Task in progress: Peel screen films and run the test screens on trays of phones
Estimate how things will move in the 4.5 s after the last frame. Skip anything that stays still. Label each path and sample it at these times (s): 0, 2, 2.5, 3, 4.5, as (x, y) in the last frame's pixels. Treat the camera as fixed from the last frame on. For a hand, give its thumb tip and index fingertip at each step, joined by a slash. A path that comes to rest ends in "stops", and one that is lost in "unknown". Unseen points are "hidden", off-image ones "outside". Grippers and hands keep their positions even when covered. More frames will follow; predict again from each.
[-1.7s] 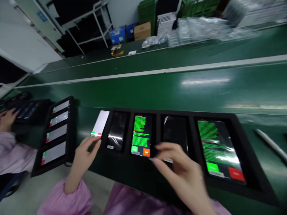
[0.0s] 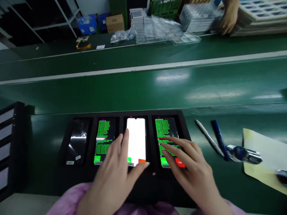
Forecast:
clear screen film with barcode label: (136, 142) (136, 142) (135, 126) (133, 110) (134, 141)

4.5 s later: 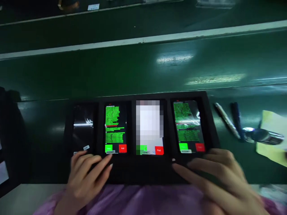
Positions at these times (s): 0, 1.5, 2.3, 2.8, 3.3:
left hand: (104, 162)/(109, 157) (99, 159)/(103, 152) (101, 161)/(104, 153) (104, 151)/(106, 137) (107, 125)/(107, 113)
right hand: (185, 196)/(165, 160) (153, 131)/(149, 120) (150, 171)/(147, 152) (154, 161)/(157, 142) (167, 134)/(167, 117)

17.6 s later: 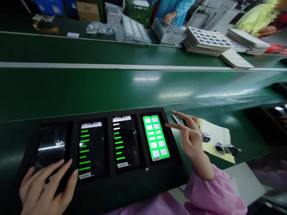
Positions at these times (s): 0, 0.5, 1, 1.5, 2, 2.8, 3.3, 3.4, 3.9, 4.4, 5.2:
left hand: (75, 171)/(70, 163) (84, 178)/(82, 162) (86, 183)/(80, 160) (91, 169)/(83, 146) (87, 169)/(75, 146) (91, 182)/(88, 163) (87, 179)/(88, 164) (88, 180)/(88, 164) (85, 177)/(87, 165) (93, 173)/(91, 157) (86, 181)/(82, 165)
right hand: (177, 127)/(162, 126) (128, 162)/(125, 150) (134, 163)/(128, 151) (133, 165)/(127, 156) (134, 165)/(128, 156) (132, 168)/(127, 157) (141, 157)/(135, 145) (167, 153)/(154, 146) (175, 155)/(163, 144) (166, 158)/(160, 148) (166, 157)/(160, 151)

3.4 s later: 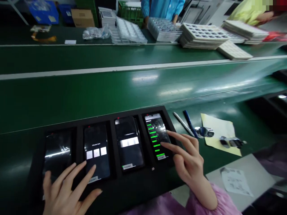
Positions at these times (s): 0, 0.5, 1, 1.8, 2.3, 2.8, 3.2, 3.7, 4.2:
left hand: (95, 183)/(95, 168) (92, 181)/(94, 169) (100, 177)/(97, 161) (94, 185)/(88, 169) (93, 193)/(87, 175) (96, 178)/(86, 159) (129, 182)/(123, 163) (113, 187)/(109, 167) (86, 189)/(85, 176)
right hand: (170, 151)/(157, 145) (179, 152)/(166, 142) (171, 156)/(164, 146) (170, 154)/(163, 149) (171, 155)/(163, 147) (171, 154)/(163, 146) (171, 154)/(162, 148) (163, 148)/(156, 139) (182, 158)/(169, 150)

